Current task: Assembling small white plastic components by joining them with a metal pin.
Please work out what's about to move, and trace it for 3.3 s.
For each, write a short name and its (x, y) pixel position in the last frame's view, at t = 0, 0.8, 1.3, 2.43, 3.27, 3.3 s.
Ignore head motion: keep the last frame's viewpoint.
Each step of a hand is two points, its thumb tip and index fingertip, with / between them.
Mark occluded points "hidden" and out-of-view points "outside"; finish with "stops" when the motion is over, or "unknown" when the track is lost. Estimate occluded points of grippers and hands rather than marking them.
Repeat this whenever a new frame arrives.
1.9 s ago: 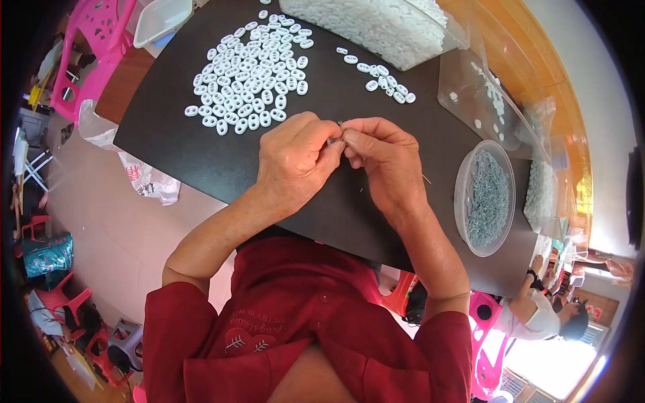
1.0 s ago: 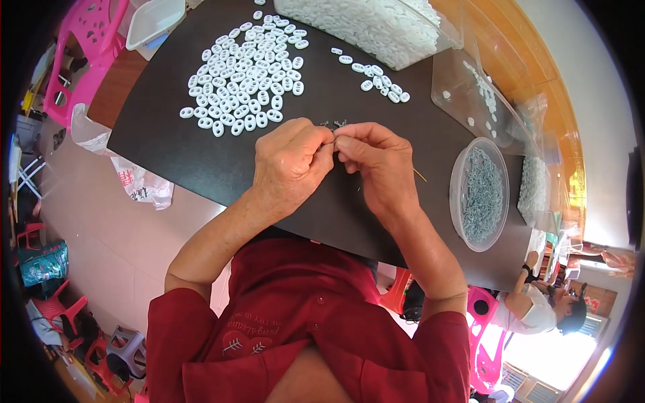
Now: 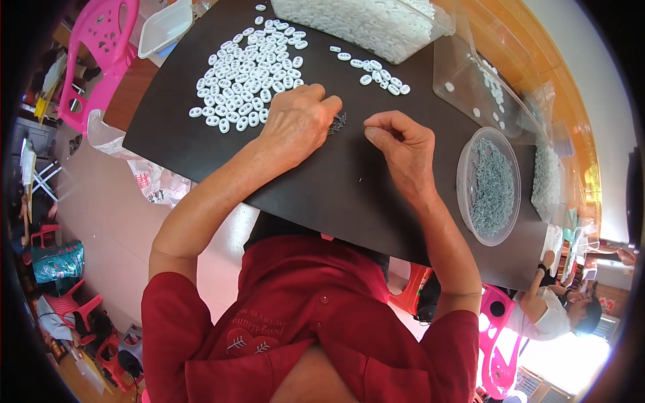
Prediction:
small white plastic insert: hidden (343, 139) (349, 152) (342, 150) (318, 145) (318, 145)
small metal spring pin: (342, 137) (357, 149) (356, 156) (350, 153) hidden hidden
left hand: (322, 115)/(325, 111) (342, 139)/(349, 129) (348, 153)/(355, 151) (341, 150)/(349, 145) (316, 146)/(323, 140) (316, 146)/(323, 140)
right hand: (372, 131)/(369, 126) (366, 152)/(368, 137) (364, 159)/(367, 143) (359, 156)/(358, 148) (386, 149)/(383, 140) (386, 149)/(383, 141)

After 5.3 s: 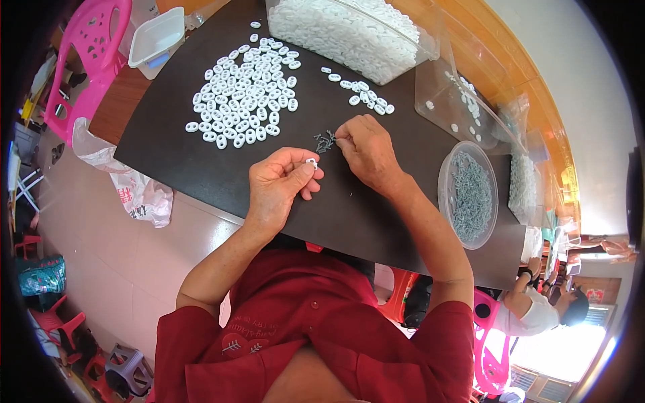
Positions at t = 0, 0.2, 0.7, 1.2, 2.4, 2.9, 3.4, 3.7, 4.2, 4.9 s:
white oval plastic shell: (335, 78) (335, 78) (335, 78) (335, 78) (335, 78) (335, 78) (335, 78) (334, 92) (334, 102) (341, 117)
small metal spring pin: hidden (338, 140) (326, 168) (326, 172) (325, 167) (323, 166) stops
left hand: (309, 164)/(316, 158) (310, 164)/(317, 157) (318, 169)/(323, 164) (322, 171)/(327, 168) (318, 169)/(323, 160) (313, 168)/(319, 162) (309, 167)/(315, 159) stops
right hand: (344, 138)/(346, 135) (345, 139)/(345, 131) (335, 172)/(333, 155) (332, 175)/(331, 160) (332, 169)/(330, 163) (328, 165)/(327, 164) (343, 81)/(342, 75) (340, 82)/(339, 80) (341, 97)/(337, 94) (344, 120)/(340, 111)

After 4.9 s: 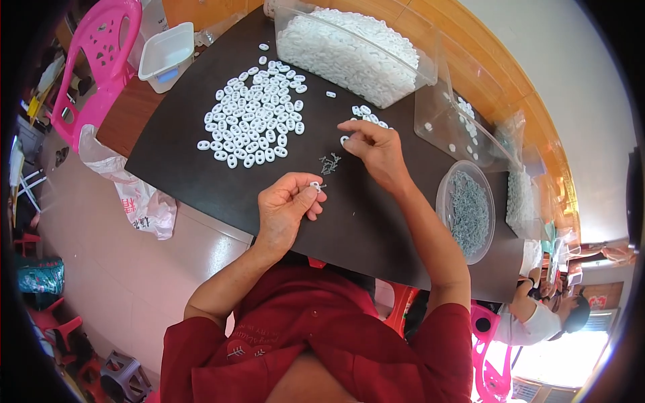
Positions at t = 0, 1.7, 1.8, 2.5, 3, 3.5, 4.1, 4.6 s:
small white plastic insert: (315, 186) (346, 201) stops
white oval plastic shell: (345, 140) (369, 204) (369, 204) (368, 202) (363, 200) (354, 202) stops
small metal spring pin: (324, 185) (354, 202) (354, 202) (351, 202) (349, 202) (345, 203) hidden hidden
left hand: (314, 186)/(319, 181) (345, 203)/(350, 192) (345, 203)/(350, 193) (343, 204)/(350, 196) (341, 204)/(346, 195) (340, 205)/(346, 196) (339, 205)/(344, 189) (341, 201)/(346, 188)
right hand: (347, 143)/(343, 133) (367, 202)/(360, 189) (367, 202)/(361, 189) (365, 200)/(361, 189) (363, 200)/(359, 190) (356, 202)/(353, 193) (355, 205)/(351, 192) (350, 214)/(352, 190)

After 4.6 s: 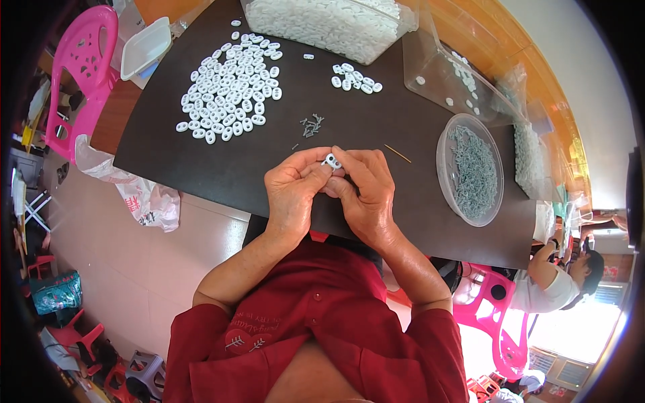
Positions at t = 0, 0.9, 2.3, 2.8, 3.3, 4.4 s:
small white plastic insert: (326, 164) (336, 166) (342, 173) (345, 179) (343, 184) hidden
white oval plastic shell: (333, 161) (339, 163) (344, 167) (347, 174) (346, 180) (351, 178)
left hand: (326, 164)/(330, 150) (328, 162)/(336, 153) (335, 170)/(340, 154) (337, 178)/(344, 163) (336, 183)/(340, 168) (339, 183)/(343, 162)
right hand: (339, 177)/(335, 150) (343, 174)/(345, 153) (340, 176)/(349, 160) (339, 182)/(355, 167) (337, 186)/(352, 172) (348, 182)/(359, 173)

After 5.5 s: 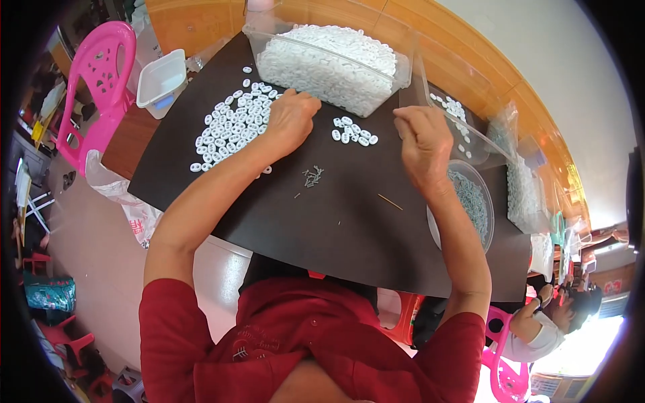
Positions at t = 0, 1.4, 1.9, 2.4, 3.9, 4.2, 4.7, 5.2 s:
small white plastic insert: hidden (310, 188) (260, 201) (282, 203) (308, 214) (310, 212) stops
small metal spring pin: hidden hidden hidden (298, 206) (315, 213) (318, 211) (319, 208) (320, 206)
left hand: (304, 111)/(311, 110) (305, 185)/(307, 177) (257, 194)/(261, 191) (285, 202)/(288, 199) (313, 216)/(314, 212) (313, 213)/(317, 207) (319, 211)/(323, 206) (312, 210)/(315, 205)
right hand: (404, 119)/(402, 112) (317, 187)/(313, 187) (306, 192)/(301, 189) (308, 207)/(309, 201) (321, 214)/(323, 205) (325, 212)/(323, 206) (328, 209)/(330, 209) (360, 138)/(354, 124)

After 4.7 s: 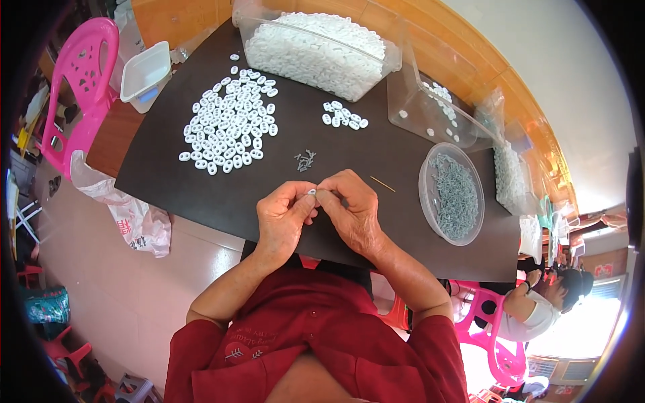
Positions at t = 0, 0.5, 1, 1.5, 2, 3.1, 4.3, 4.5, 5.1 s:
small white plastic insert: (311, 191) (307, 193) (303, 194) (301, 190) (303, 193) (330, 191) (330, 197) stops
white oval plastic shell: hidden hidden (353, 144) (356, 149) (359, 154) (340, 202) (346, 190) (345, 191) (341, 193)
small metal spring pin: (313, 193) (314, 191) (311, 192) (307, 188) (311, 191) (337, 187) (338, 195) (338, 197) (334, 199)
left hand: (314, 196)/(317, 190) (306, 195)/(309, 190) (303, 196)/(305, 190) (303, 191)/(303, 187) (304, 195)/(305, 189) (330, 196)/(331, 188) (330, 200)/(330, 191) stops
right hand: (323, 193)/(325, 193) (349, 123)/(344, 109) (361, 118)/(356, 109) (359, 145)/(354, 138) (364, 157)/(365, 149) (343, 206)/(345, 190) (354, 189)/(348, 180) (354, 189)/(348, 181) (349, 193)/(344, 183)

